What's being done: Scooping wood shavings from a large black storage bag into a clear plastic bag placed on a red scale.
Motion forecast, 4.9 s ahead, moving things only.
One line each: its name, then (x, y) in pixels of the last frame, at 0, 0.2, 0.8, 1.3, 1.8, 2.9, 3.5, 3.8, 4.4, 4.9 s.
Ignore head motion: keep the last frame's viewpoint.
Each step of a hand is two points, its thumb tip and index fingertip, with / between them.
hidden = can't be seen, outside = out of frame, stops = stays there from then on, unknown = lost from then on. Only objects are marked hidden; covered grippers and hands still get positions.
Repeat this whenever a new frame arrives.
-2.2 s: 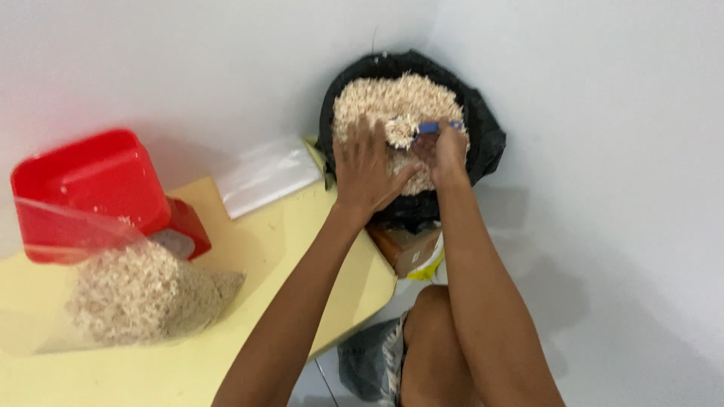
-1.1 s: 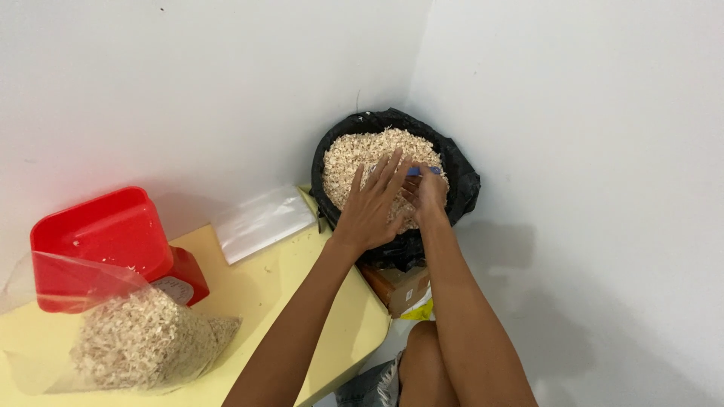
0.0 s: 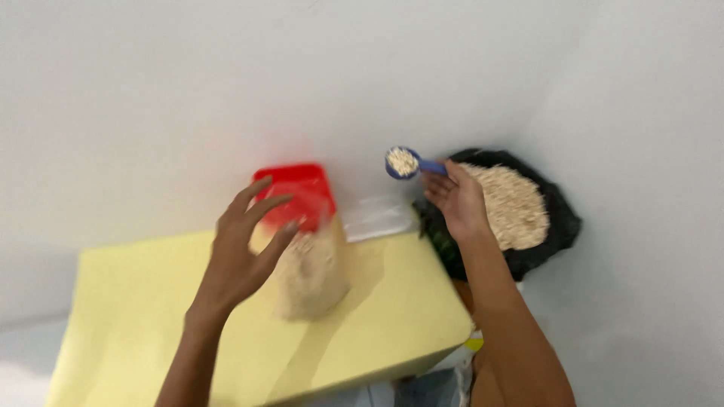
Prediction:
blue plastic measuring scoop: (413, 164) (347, 169) (290, 230) (300, 234) (299, 215) (510, 199) (498, 207) (500, 207) stops
left hand: (298, 225)/(292, 199) (292, 240)/(276, 216) (249, 246)/(262, 242) (253, 242)/(259, 240) (259, 239)/(264, 223) (502, 249)/(475, 225) (492, 237)/(489, 192) (491, 228)/(493, 198) (493, 234)/(488, 192) (499, 229)/(486, 189)
right hand: (448, 163)/(437, 163) (380, 153)/(369, 156) (287, 220)/(289, 225) (295, 238)/(302, 232) (299, 210)/(296, 206) (522, 193)/(518, 205) (518, 201)/(501, 207) (524, 205)/(506, 207) (525, 201)/(511, 204) (530, 201)/(512, 201)

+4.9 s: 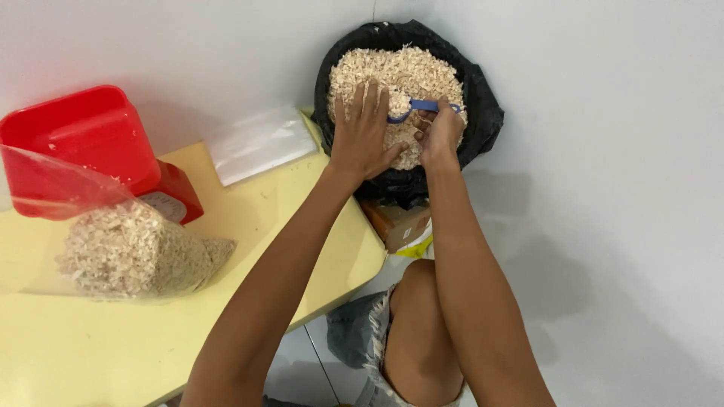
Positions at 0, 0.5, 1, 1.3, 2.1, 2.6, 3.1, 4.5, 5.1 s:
blue plastic measuring scoop: (413, 105) (415, 105) (413, 107) (413, 102) (310, 70) (35, 202) (83, 244) (391, 119) (408, 117)
left hand: (407, 144)/(386, 91) (414, 151)/(413, 96) (399, 146)/(398, 94) (391, 146)/(376, 92) (47, 227)/outside (11, 266)/(12, 248) outside (393, 205)/(382, 164) (431, 173)/(385, 155)
right hand: (445, 99)/(424, 101) (442, 96)/(423, 102) (444, 99)/(424, 103) (447, 97)/(431, 99) (359, 68)/(341, 68) (31, 173)/(35, 163) (64, 234)/(94, 237) (403, 99)/(404, 100) (424, 102)/(418, 109)

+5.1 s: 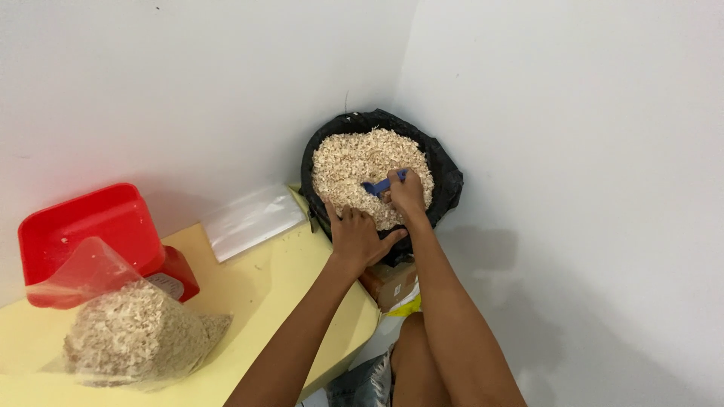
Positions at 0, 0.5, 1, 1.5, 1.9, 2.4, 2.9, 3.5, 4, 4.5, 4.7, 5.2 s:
blue plastic measuring scoop: (380, 185) (383, 180) (381, 177) (383, 175) (384, 177) (380, 165) (164, 181) (37, 322) (49, 346) (49, 337) (33, 331) (322, 133)
left hand: (405, 233)/(363, 220) (383, 211)/(366, 175) (393, 215)/(367, 173) (397, 213)/(374, 167) (383, 206)/(365, 166) (273, 251)/(278, 221) outside (3, 403)/(26, 385) outside/(24, 395) outside/(17, 392) outside/(15, 388) (97, 381)/(101, 339)
right hand: (392, 172)/(388, 178) (401, 168)/(395, 171) (405, 166)/(396, 168) (406, 166)/(397, 167) (410, 167)/(402, 167) (412, 157)/(406, 158) (198, 140)/(193, 154) (24, 304)/(33, 307) (26, 331)/(48, 332) (29, 323)/(58, 326) (15, 317)/(38, 316) (340, 111)/(338, 121)

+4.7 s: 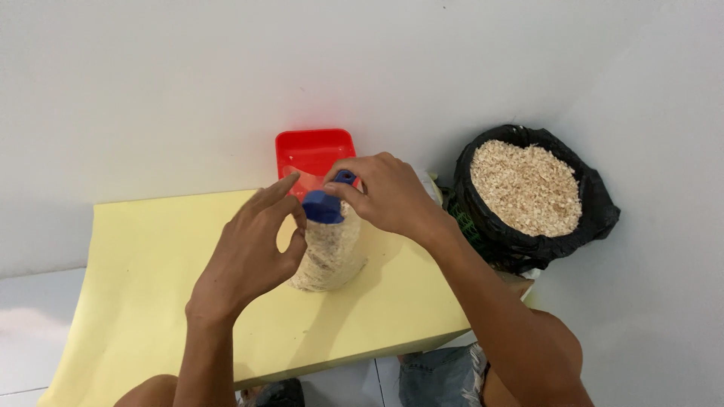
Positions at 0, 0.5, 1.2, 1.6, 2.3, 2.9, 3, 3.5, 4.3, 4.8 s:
blue plastic measuring scoop: (327, 200) (525, 130) (529, 191) (508, 195) (509, 190) (510, 190) (513, 189) (523, 175) (334, 184) (327, 193)
left hand: (297, 237)/(302, 233) (377, 243)/(390, 216) (518, 256)/(508, 210) (518, 244)/(497, 202) (525, 225)/(508, 187) (533, 228)/(511, 185) (537, 223)/(518, 179) (522, 245)/(524, 209) (311, 235)/(310, 231) (309, 239)/(310, 236)
right hand: (326, 186)/(329, 192) (554, 115)/(540, 124) (540, 180)/(532, 184) (525, 182)/(515, 188) (542, 180)/(528, 184) (537, 181)/(525, 184) (540, 183)/(527, 185) (560, 172)/(551, 172) (339, 160)/(338, 160) (322, 183)/(329, 190)

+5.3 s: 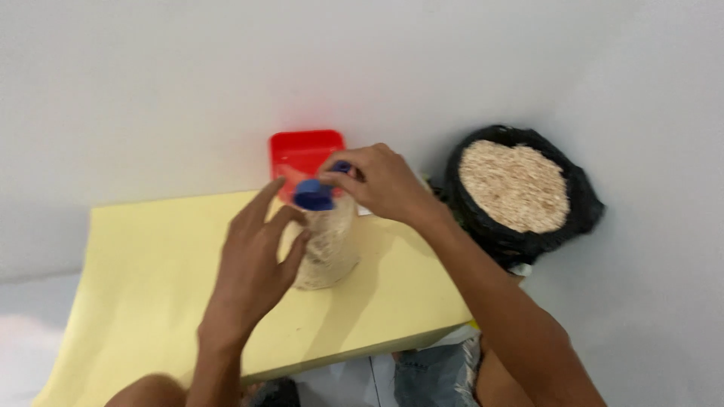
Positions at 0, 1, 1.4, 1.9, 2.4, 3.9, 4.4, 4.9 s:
blue plastic measuring scoop: (318, 190) (525, 186) (504, 196) (500, 190) (504, 187) (469, 151) (338, 166) (322, 186)
left hand: (304, 234)/(302, 220) (490, 253)/(486, 207) (483, 259)/(484, 207) (510, 229)/(493, 188) (512, 217)/(498, 179) (399, 224)/(408, 197) (318, 243)/(308, 226) (302, 235)/(304, 238)
right hand: (321, 178)/(321, 175) (544, 174)/(534, 179) (521, 185)/(512, 191) (534, 183)/(521, 188) (537, 180)/(523, 183) (509, 144)/(494, 148) (365, 127)/(358, 140) (320, 170)/(328, 179)

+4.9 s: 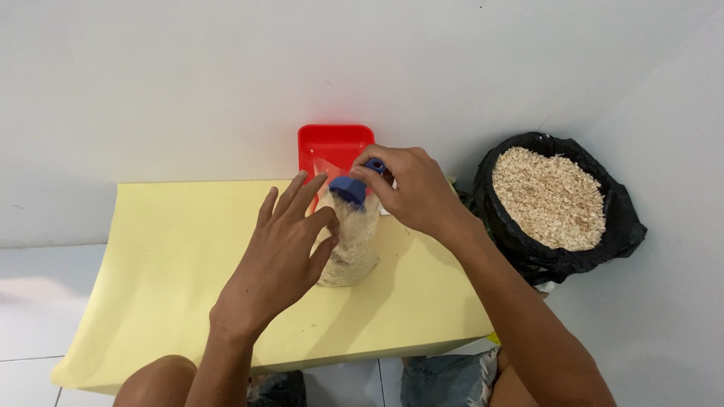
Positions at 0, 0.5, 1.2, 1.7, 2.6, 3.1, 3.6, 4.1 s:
blue plastic measuring scoop: (354, 187) (350, 196) (437, 141) (525, 199) (541, 202) (541, 197) (543, 197) (559, 184)
left hand: (328, 236)/(330, 239) (322, 233)/(318, 205) (358, 227)/(359, 173) (479, 284)/(498, 241) (535, 232)/(533, 200) (530, 226)/(544, 193) (533, 218)/(552, 184) (495, 223)/(525, 199)
right hand: (354, 169)/(360, 179) (345, 181)/(348, 189) (477, 109)/(461, 121) (547, 181)/(541, 186) (569, 195)/(552, 198) (572, 193)/(556, 194) (578, 193)/(561, 194) (602, 187)/(587, 187)

